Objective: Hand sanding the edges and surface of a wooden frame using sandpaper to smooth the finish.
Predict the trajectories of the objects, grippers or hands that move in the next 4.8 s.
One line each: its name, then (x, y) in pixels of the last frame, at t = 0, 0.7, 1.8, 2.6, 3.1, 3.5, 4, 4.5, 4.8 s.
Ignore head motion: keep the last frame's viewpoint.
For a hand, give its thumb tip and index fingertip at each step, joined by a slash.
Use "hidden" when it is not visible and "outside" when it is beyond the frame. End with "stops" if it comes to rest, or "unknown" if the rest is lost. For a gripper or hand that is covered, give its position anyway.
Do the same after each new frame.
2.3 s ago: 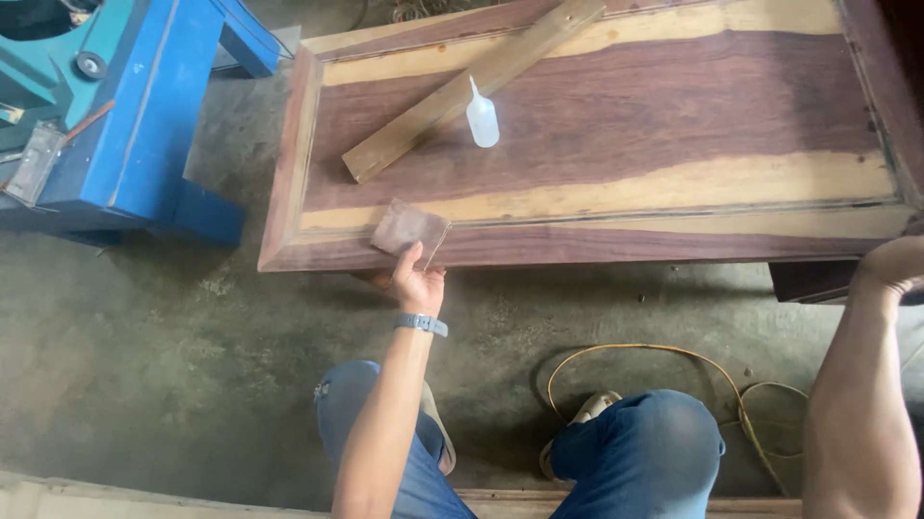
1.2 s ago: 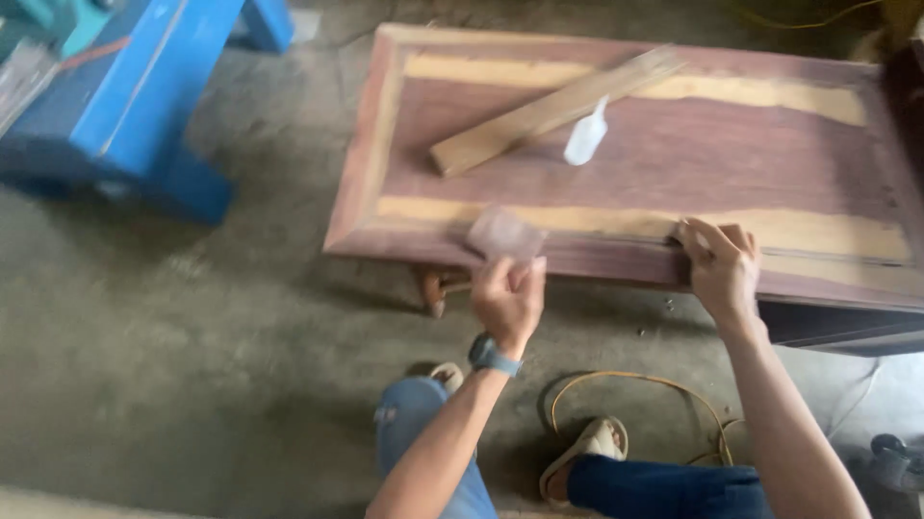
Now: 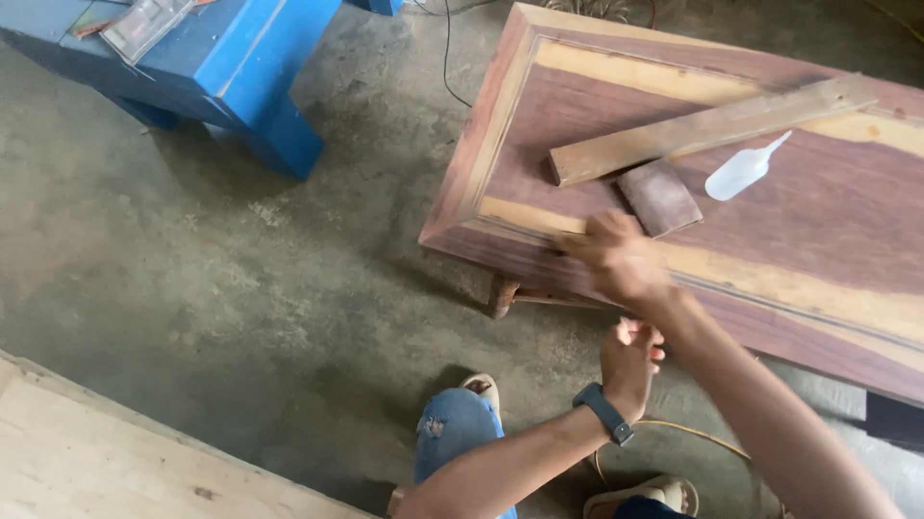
small wooden sanding block: (567, 242) (492, 216) (468, 207) (490, 221) (490, 176) (494, 167) (504, 157) (507, 173) (497, 161)
left hand: (651, 327)/(661, 332) (636, 298)/(621, 291) (610, 286)/(612, 298) (516, 320)/(520, 325) (499, 330)/(507, 331) (551, 312)/(558, 313) (609, 280)/(613, 281) (526, 243)/(515, 244) (507, 184)/(496, 163)
right hand: (577, 254)/(553, 247) (504, 242)/(492, 225) (481, 218)/(464, 210) (492, 230)/(489, 221) (495, 196)/(493, 183) (495, 189)/(495, 178) (504, 176)/(503, 163) (591, 283)/(588, 240) (730, 331)/(733, 302)

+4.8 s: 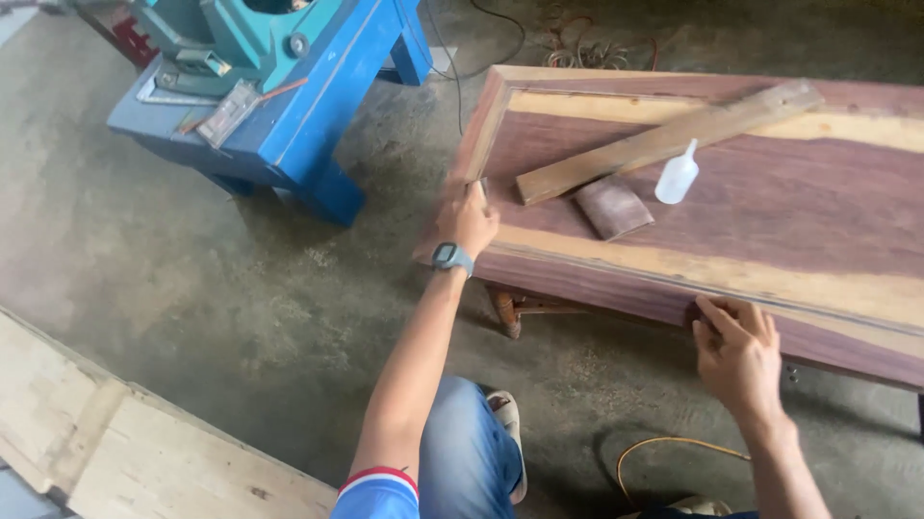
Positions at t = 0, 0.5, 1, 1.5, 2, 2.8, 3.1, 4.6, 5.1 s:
small wooden sanding block: (476, 192) (467, 175) (469, 173) (468, 182) (467, 183) (474, 184) (485, 150) (505, 98) (483, 172)
left hand: (491, 210)/(480, 194) (469, 185)/(468, 165) (466, 179)/(468, 177) (470, 187)/(471, 168) (469, 188)/(469, 167) (476, 184)/(479, 173) (483, 159)/(487, 148) (496, 112)/(506, 98) (482, 175)/(486, 161)
right hand: (698, 323)/(696, 295) (740, 334)/(736, 307) (740, 338)/(756, 301) (724, 339)/(759, 289) (723, 339)/(757, 288) (726, 338)/(757, 288) (730, 339)/(759, 291) (732, 352)/(761, 297) (729, 349)/(756, 295)

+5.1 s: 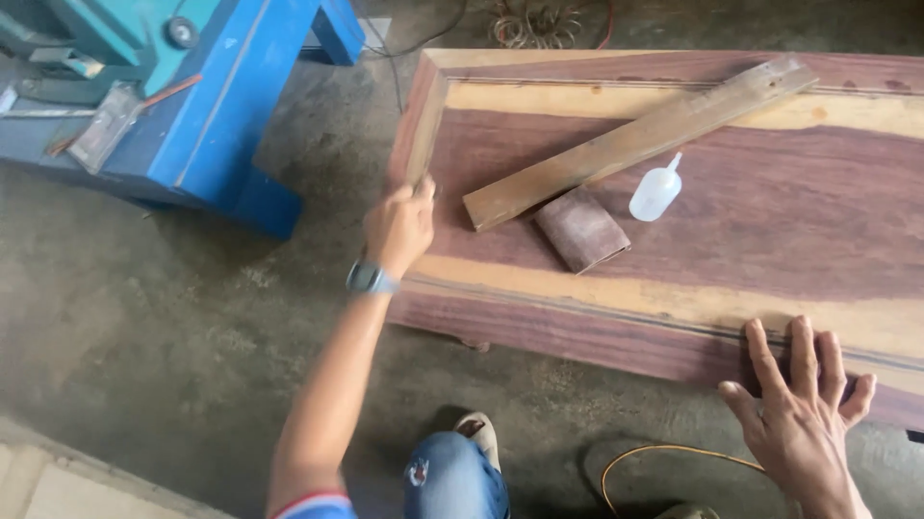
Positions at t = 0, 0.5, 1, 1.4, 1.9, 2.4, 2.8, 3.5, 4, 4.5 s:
small wooden sanding block: (424, 192) (403, 277) (383, 294) (378, 302) (375, 271) (379, 252) (377, 250) (363, 291) (376, 258) (379, 251)
left hand: (425, 193)/(428, 174) (405, 281)/(409, 258) (387, 295)/(388, 279) (384, 303)/(384, 284) (379, 275)/(380, 258) (380, 264)/(379, 240) (381, 263)/(380, 238) (363, 301)/(361, 273) (376, 274)/(378, 248) (380, 266)/(382, 238)

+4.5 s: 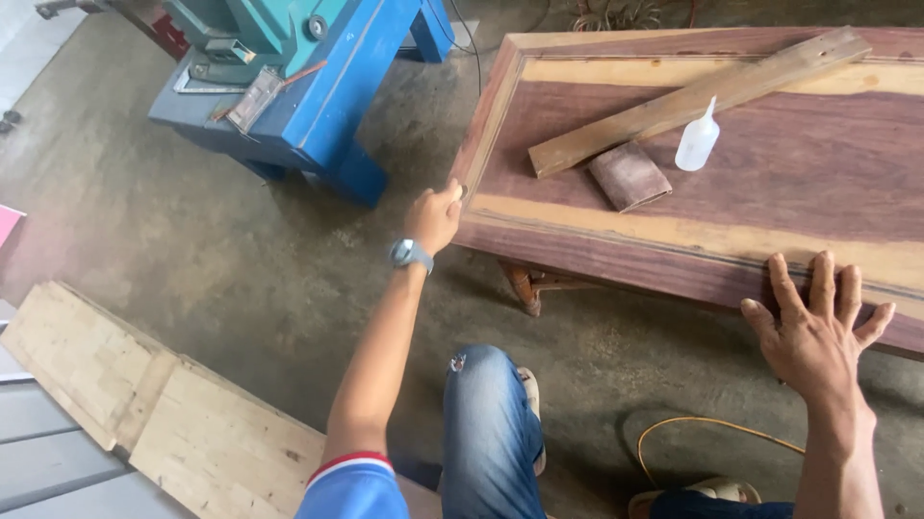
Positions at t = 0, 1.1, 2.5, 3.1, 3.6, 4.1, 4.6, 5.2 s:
small wooden sanding block: (455, 193) (451, 202) (455, 199) (466, 177) (469, 173) (478, 166) (484, 181) (485, 200)
left hand: (454, 205)/(458, 183) (450, 211)/(458, 189) (455, 206)/(461, 189) (466, 181)/(469, 184) (471, 176)/(465, 192) (481, 171)/(476, 184) (482, 190)/(488, 174) (485, 197)/(490, 193)

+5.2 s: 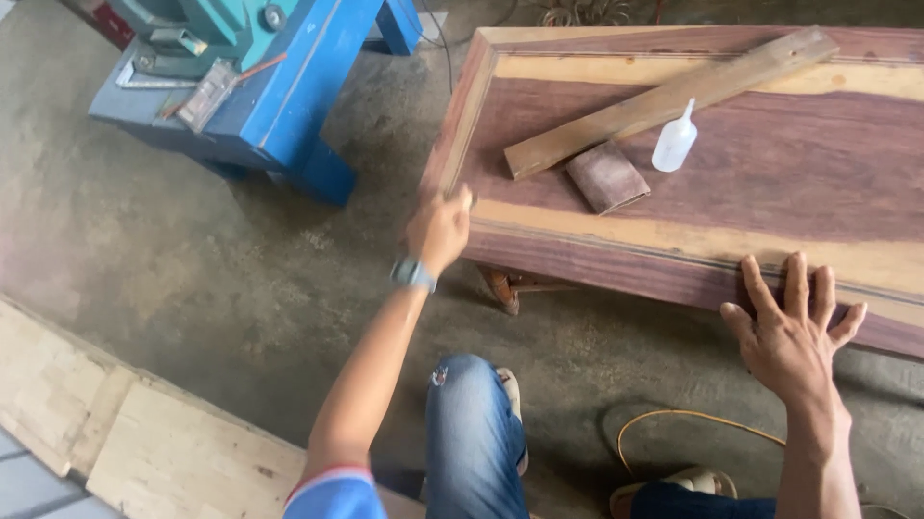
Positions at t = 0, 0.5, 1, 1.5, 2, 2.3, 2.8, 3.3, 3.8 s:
small wooden sanding block: (462, 199) (458, 166) (453, 174) (506, 203) (516, 215) stops
left hand: (462, 196)/(467, 191) (455, 183)/(465, 166) (449, 180)/(453, 177) (510, 214)/(512, 187) (439, 178)/(444, 155) (455, 184)/(465, 160) (452, 183)/(462, 175) (454, 173)/(463, 172) (446, 180)/(458, 179)

